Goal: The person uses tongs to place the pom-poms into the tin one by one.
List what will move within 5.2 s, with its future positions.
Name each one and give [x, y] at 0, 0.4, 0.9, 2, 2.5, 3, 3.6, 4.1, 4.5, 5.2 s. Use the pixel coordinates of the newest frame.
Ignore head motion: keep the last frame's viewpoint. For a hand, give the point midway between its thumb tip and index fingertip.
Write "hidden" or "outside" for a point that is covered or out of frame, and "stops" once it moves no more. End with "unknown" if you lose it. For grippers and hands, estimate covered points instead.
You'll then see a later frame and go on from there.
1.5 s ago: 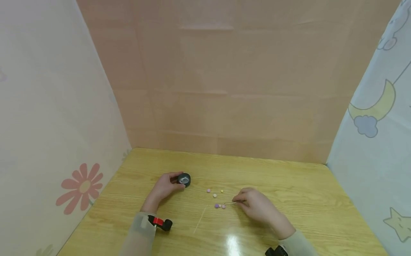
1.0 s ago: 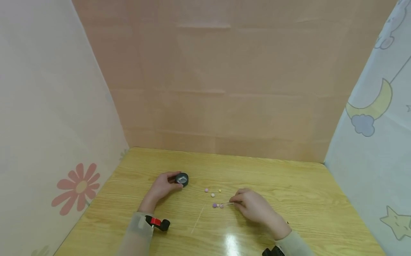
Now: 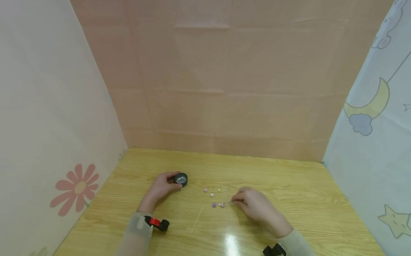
small metal tongs: [230, 201] [232, 200] [232, 196] [214, 186] [206, 180] [198, 181] [195, 180] [196, 189] stops
pink pom-pom: [222, 205] [223, 203] [223, 198] [206, 188] [198, 181] [189, 182] [190, 191] stops
right hand: [237, 205] [238, 203] [239, 200] [220, 189] [211, 184] [203, 184] [198, 184] [200, 192] stops

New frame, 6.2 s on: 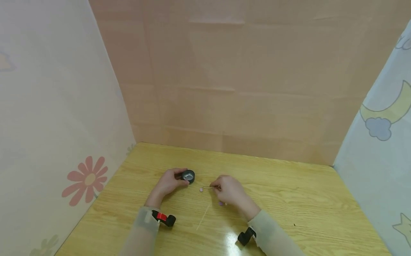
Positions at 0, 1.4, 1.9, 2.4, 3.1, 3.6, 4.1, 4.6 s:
small metal tongs: [209, 187] [201, 174] [200, 174] [218, 181] [233, 200] [234, 200] [234, 198] [224, 180]
pink pom-pom: [201, 190] [192, 175] hidden hidden hidden hidden hidden hidden
small yellow pom-pom: [226, 203] [226, 203] [226, 203] [226, 203] [226, 203] [226, 203] [226, 200] [215, 181]
right hand: [213, 190] [205, 179] [204, 178] [222, 185] [239, 203] [240, 204] [241, 201] [228, 185]

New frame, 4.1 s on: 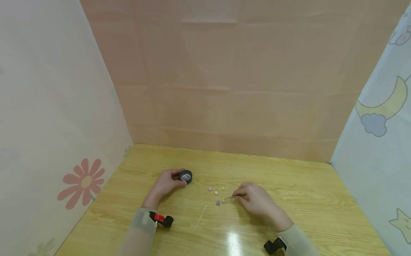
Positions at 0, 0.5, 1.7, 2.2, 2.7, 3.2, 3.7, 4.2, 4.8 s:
small metal tongs: [231, 197] [220, 180] [197, 174] [212, 172] [229, 182] [231, 185] stops
small yellow pom-pom: [223, 200] [212, 181] hidden hidden hidden hidden hidden hidden hidden
right hand: [238, 200] [225, 184] [201, 177] [215, 175] [233, 186] [236, 188] stops

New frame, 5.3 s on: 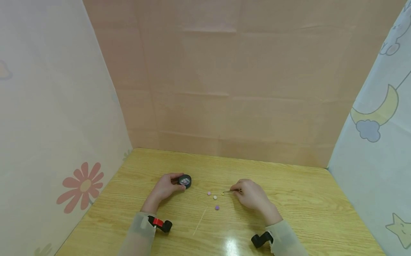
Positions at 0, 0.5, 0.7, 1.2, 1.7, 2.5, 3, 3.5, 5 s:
small metal tongs: [231, 191] [229, 189] [224, 187] [206, 180] [195, 178] [195, 179] [195, 179] [196, 179] [210, 179]
small yellow pom-pom: [223, 193] [220, 191] [216, 188] [198, 181] [187, 180] hidden hidden hidden hidden
right hand: [235, 194] [234, 192] [230, 191] [210, 183] [198, 181] [199, 182] [200, 183] [200, 184] [214, 184]

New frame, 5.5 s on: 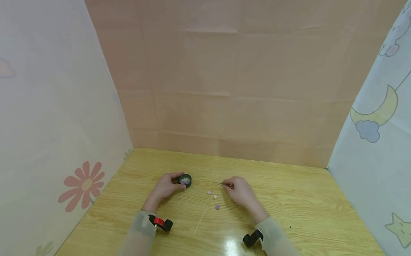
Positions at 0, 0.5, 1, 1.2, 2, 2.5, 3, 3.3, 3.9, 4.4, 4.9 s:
small metal tongs: [220, 183] [224, 193] [226, 199] [227, 200] [226, 203] [226, 202] [226, 202] [226, 201] [225, 199] [226, 198] [225, 195]
purple pom-pom: [217, 207] [217, 207] [217, 207] [217, 207] [217, 207] [217, 206] [217, 205] [217, 204] [217, 203] [217, 201] [216, 197]
right hand: [225, 188] [229, 196] [231, 203] [232, 204] [231, 207] [231, 206] [230, 204] [230, 204] [231, 203] [231, 202] [232, 198]

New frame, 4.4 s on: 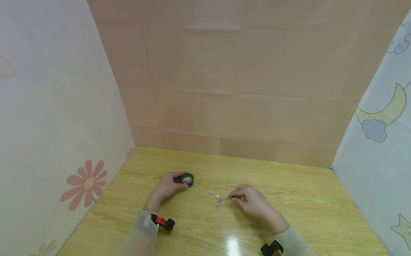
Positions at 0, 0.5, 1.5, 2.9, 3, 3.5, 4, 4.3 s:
small metal tongs: [228, 198] [228, 195] [205, 176] [201, 179] [201, 179] [202, 179] [208, 178] [218, 180]
purple pom-pom: [219, 201] [219, 197] [196, 177] hidden hidden hidden hidden hidden
right hand: [233, 202] [234, 198] [208, 179] [203, 182] [204, 182] [205, 182] [212, 181] [223, 183]

